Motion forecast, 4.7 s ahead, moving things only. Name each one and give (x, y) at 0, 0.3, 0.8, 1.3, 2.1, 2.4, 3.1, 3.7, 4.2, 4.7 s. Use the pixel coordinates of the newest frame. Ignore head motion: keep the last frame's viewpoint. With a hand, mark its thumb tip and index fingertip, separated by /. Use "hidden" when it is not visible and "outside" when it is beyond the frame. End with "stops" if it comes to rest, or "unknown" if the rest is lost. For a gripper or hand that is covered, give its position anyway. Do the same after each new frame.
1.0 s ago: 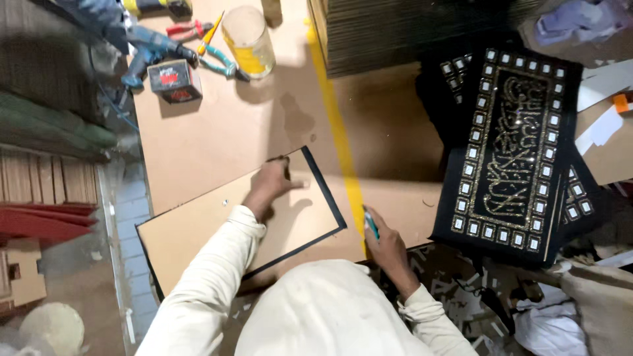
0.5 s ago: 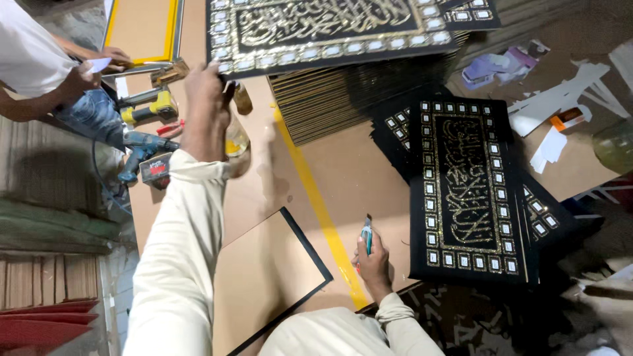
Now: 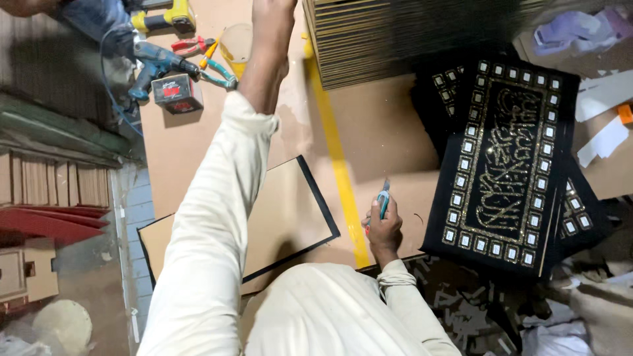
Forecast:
tan rectangular board with black edging: (259, 222) (235, 234) (230, 237) (230, 238) (234, 261) (216, 287) (225, 238) (218, 234) (213, 230) (213, 231)
teal utility knife: (382, 203) (379, 205) (298, 172) (300, 174) (382, 229) (375, 228) (372, 232) (264, 194) (194, 157) (194, 159)
right hand: (375, 203)/(377, 197) (374, 204)/(380, 189) (295, 177)/(293, 158) (299, 182)/(295, 164) (374, 232)/(386, 215) (368, 231)/(374, 218) (366, 237)/(364, 229) (264, 201)/(257, 181) (196, 163)/(185, 148) (193, 164)/(182, 150)

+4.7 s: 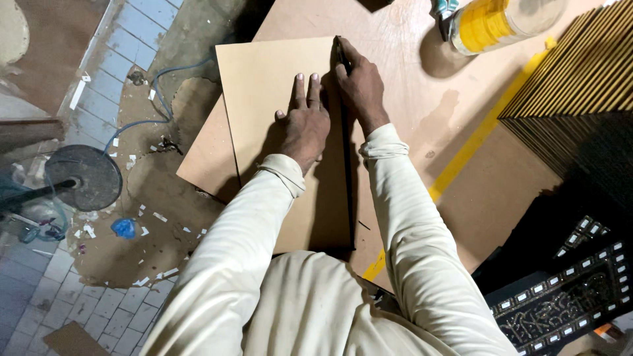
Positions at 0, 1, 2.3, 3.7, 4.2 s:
tan rectangular board with black edging: (287, 143) (299, 180) (237, 188) (240, 177) (240, 172)
teal utility knife: (343, 56) (362, 295) (383, 274) (394, 210) (354, 175)
left hand: (312, 152)/(316, 102) (324, 155)/(312, 102) (258, 242)/(255, 232) (304, 210)/(332, 158) (302, 207)/(335, 153)
right hand: (338, 62)/(341, 30) (359, 299)/(362, 276) (378, 278)/(383, 262) (388, 208)/(401, 196) (348, 182)/(361, 164)

